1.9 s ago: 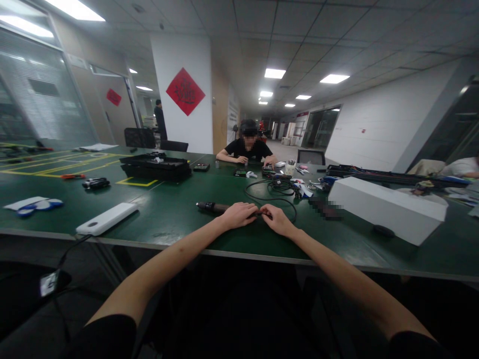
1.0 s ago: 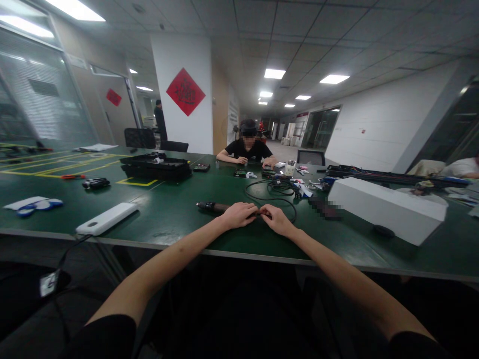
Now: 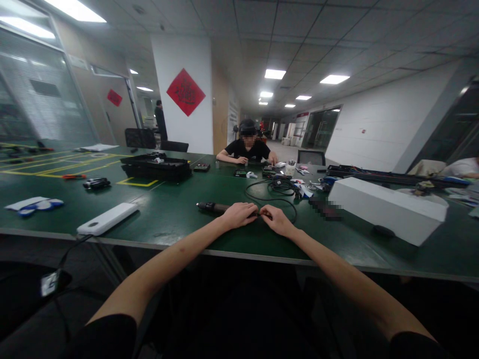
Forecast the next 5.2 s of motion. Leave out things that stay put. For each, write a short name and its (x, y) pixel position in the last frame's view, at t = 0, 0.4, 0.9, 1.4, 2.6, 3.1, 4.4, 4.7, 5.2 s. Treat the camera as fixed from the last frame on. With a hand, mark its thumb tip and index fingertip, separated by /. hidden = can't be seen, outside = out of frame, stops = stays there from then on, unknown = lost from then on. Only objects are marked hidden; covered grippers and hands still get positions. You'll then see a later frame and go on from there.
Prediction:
black corded electric screwdriver: (225, 209) (225, 209) (225, 209) (194, 198) (168, 197) (169, 200) (228, 204) (220, 205) (220, 204)
left hand: (257, 218)/(256, 213) (257, 219)/(256, 214) (257, 217)/(255, 216) (224, 194)/(226, 195) (193, 185)/(195, 185) (195, 184)/(197, 184) (248, 215)/(249, 203) (244, 212)/(244, 202) (246, 210)/(250, 207)
right hand: (263, 216)/(261, 215) (263, 216)/(261, 215) (261, 216)/(259, 216) (264, 214)/(260, 209) (221, 209)/(219, 198) (230, 208)/(235, 210) (265, 211)/(265, 211) (257, 210)/(258, 210) (257, 207)/(257, 208)

